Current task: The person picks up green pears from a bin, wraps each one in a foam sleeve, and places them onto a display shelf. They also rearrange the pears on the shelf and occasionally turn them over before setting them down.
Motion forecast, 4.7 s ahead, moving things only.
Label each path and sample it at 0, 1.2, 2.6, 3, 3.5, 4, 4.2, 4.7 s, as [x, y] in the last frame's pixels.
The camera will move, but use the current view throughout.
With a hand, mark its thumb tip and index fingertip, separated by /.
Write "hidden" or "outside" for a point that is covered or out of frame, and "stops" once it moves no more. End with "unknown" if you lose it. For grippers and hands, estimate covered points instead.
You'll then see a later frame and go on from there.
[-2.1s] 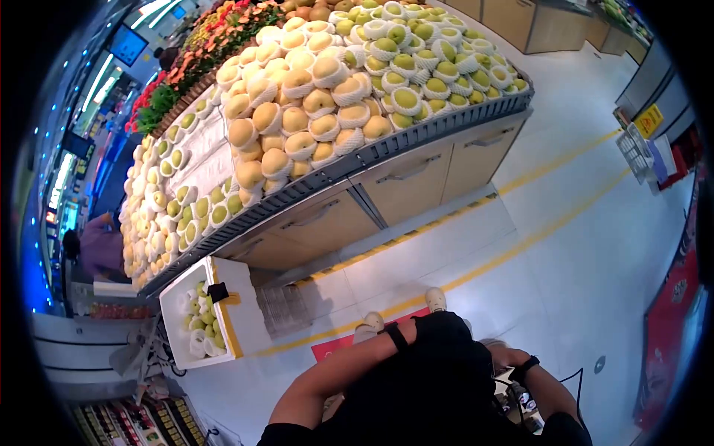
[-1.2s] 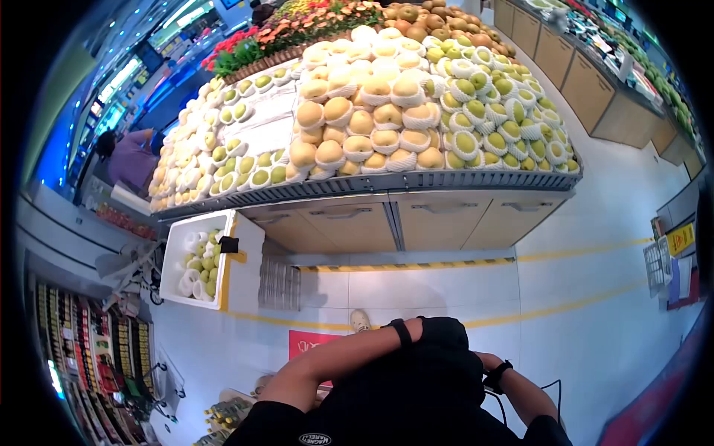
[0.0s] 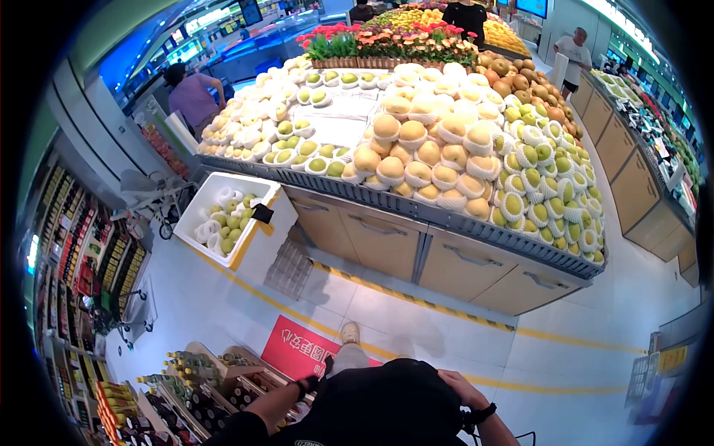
black glove: [262, 213] [262, 213] [260, 210] [257, 207] [246, 201] [247, 179] [246, 181] [252, 174]
left hand: [323, 385]/[317, 388] [269, 284]/[277, 287] [271, 219]/[273, 211] [262, 215]/[261, 207] [243, 198]/[245, 196] [242, 179]/[243, 175] [241, 180]/[242, 174] [250, 186]/[249, 182]
right hand: [439, 372]/[429, 379] [312, 301]/[313, 310] [323, 218]/[321, 227] [305, 224]/[305, 230] [308, 233]/[310, 237] [247, 170]/[246, 172] [248, 181]/[248, 182] [252, 174]/[251, 172]

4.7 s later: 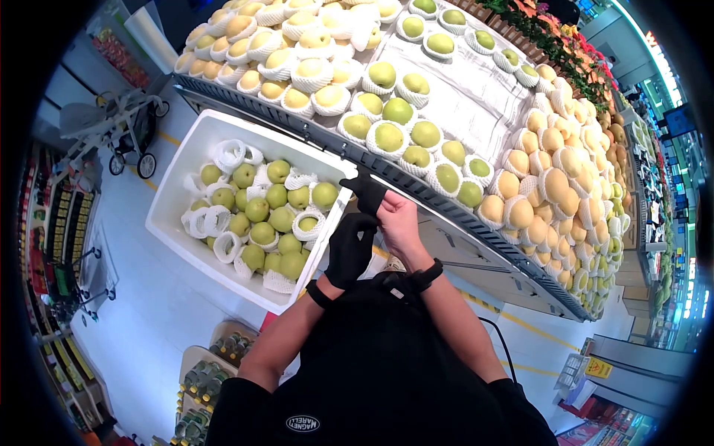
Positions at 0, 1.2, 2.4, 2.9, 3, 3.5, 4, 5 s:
black glove: [365, 192] [394, 196] hidden hidden hidden hidden hidden hidden
left hand: [372, 229]/[372, 223] [393, 237]/[389, 240] [407, 246]/[407, 241] [406, 236]/[403, 234] [406, 223]/[402, 220] [413, 216]/[414, 208] [422, 223]/[425, 212] [495, 177]/[495, 177]
right hand: [370, 200]/[363, 188] [383, 198]/[372, 190] [387, 165]/[373, 156] [396, 155]/[410, 136] [390, 167]/[397, 154] [383, 190]/[386, 173] [393, 193]/[399, 171] [464, 154]/[465, 156]

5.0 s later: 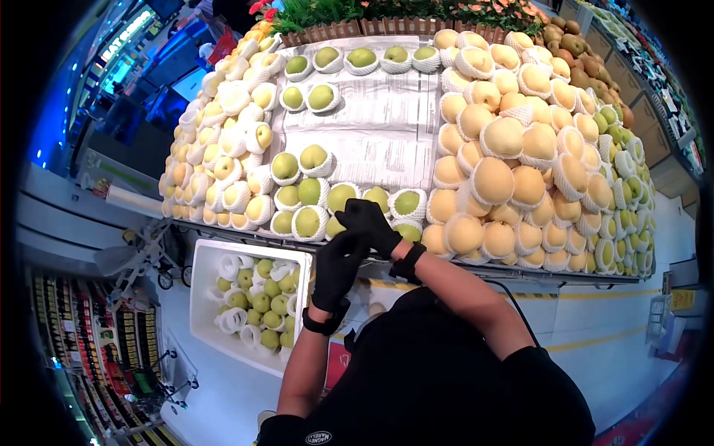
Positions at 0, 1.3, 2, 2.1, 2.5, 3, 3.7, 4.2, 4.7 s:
green pear: [320, 97] [320, 97] [320, 97] [320, 97] [320, 97] [316, 97] [343, 164] [352, 191] [379, 200]
white foam net sleeve: [324, 106] [324, 106] [324, 106] [324, 106] [324, 106] [314, 104] [334, 164] [357, 180] [371, 187]
left hand: [357, 243]/[362, 240] [240, 159]/[253, 162] [271, 157]/[278, 164] [280, 167]/[284, 176] [259, 176]/[267, 172] [268, 195]/[276, 193] [306, 180]/[317, 172] [348, 194]/[356, 186] [360, 202]/[358, 191]
right hand: [341, 224]/[348, 221] [317, 193]/[316, 190] [339, 150]/[345, 146] [358, 130]/[366, 129] [338, 120]/[342, 94] [313, 110]/[311, 83] [333, 181]/[349, 138] [364, 197]/[384, 163] [375, 201]/[391, 175]

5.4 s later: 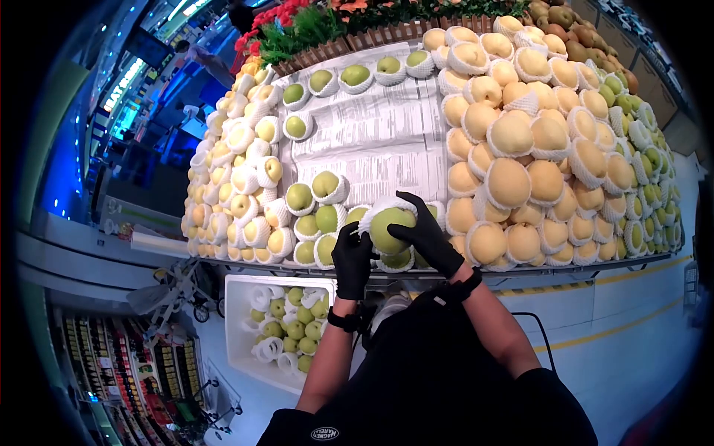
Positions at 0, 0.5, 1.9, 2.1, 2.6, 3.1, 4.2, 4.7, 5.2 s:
green pear: [392, 230] [391, 229] [398, 210] [388, 218] [389, 240] [332, 261] [265, 357] [264, 380] [269, 352]
white foam net sleeve: [383, 210] [394, 210] [425, 206] [423, 215] [428, 229] [387, 249] [234, 339] [207, 375] [207, 375]
left hand: [371, 235]/[363, 225] [403, 255]/[370, 219] [395, 232]/[382, 212] [398, 233]/[386, 212] [400, 259]/[378, 225] [360, 272]/[351, 259] [271, 359]/[274, 348] [272, 372]/[267, 373] [279, 352]/[271, 350]
right hand: [389, 232]/[400, 194] [384, 235]/[407, 195] [417, 208]/[419, 192] [414, 211]/[421, 197] [424, 218]/[421, 214] [410, 227]/[412, 233] [319, 304]/[323, 298] [296, 341]/[301, 330] [312, 327]/[317, 323]

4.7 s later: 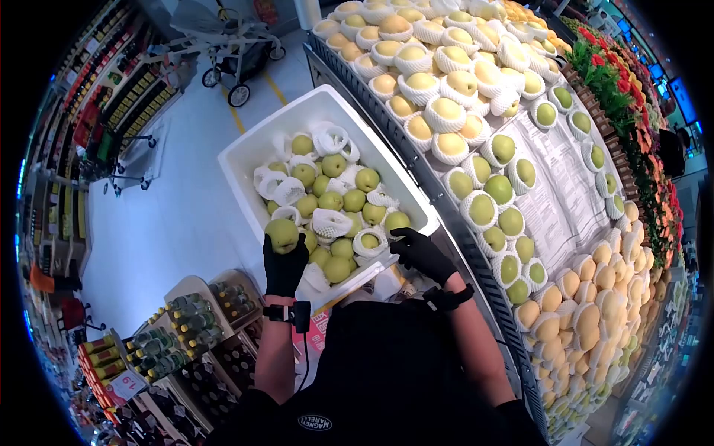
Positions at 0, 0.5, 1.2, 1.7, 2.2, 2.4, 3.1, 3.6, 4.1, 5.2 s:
green pear: [282, 235] [301, 204] [329, 243] [321, 212] [325, 226] [327, 229] [336, 240] [338, 233] stops
left hand: [303, 236]/[292, 230] [312, 214]/[301, 201] [332, 261]/[337, 240] [333, 221]/[315, 203] [336, 236]/[319, 215] [339, 243]/[321, 218] [346, 253]/[328, 228] [347, 221]/[338, 220] [418, 212]/[416, 224] [465, 261]/[458, 268]
right hand: [392, 248]/[393, 237] [419, 253]/[416, 249] [424, 257]/[420, 255] [420, 260]/[416, 257] [425, 262]/[421, 260] [424, 262]/[420, 260] [431, 268]/[426, 264] [460, 269]/[454, 278] [509, 273]/[504, 278] [517, 189]/[536, 158]

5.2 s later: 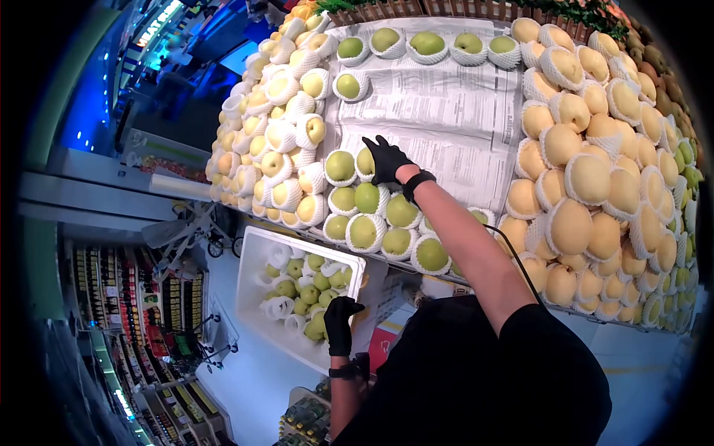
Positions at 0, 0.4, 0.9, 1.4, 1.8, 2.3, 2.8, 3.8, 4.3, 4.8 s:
green pear: [368, 162] [374, 151] [400, 163] [436, 204] [443, 211] [451, 211] [463, 214] [466, 209] [434, 222] [404, 231]
white foam net sleeve: [364, 173] [374, 168] [401, 165] [432, 207] [426, 199] [439, 198] [451, 195] [476, 189] [476, 215] [447, 227]
left hand: [345, 301]/[355, 304] [347, 292]/[356, 296] [356, 253]/[355, 242] [406, 218]/[402, 195] [436, 229]/[424, 202] [431, 223]/[427, 204] [425, 222]/[418, 205] [466, 236]/[448, 205] [449, 248]/[440, 220] [438, 251]/[425, 232]
right hand: [375, 182]/[364, 139] [367, 166]/[376, 140] [422, 156]/[399, 156] [452, 214]/[438, 188] [429, 240]/[463, 186] [436, 240]/[470, 185] [451, 244]/[484, 187] [459, 238]/[496, 193] [482, 225]/[489, 197] [462, 229]/[463, 210]

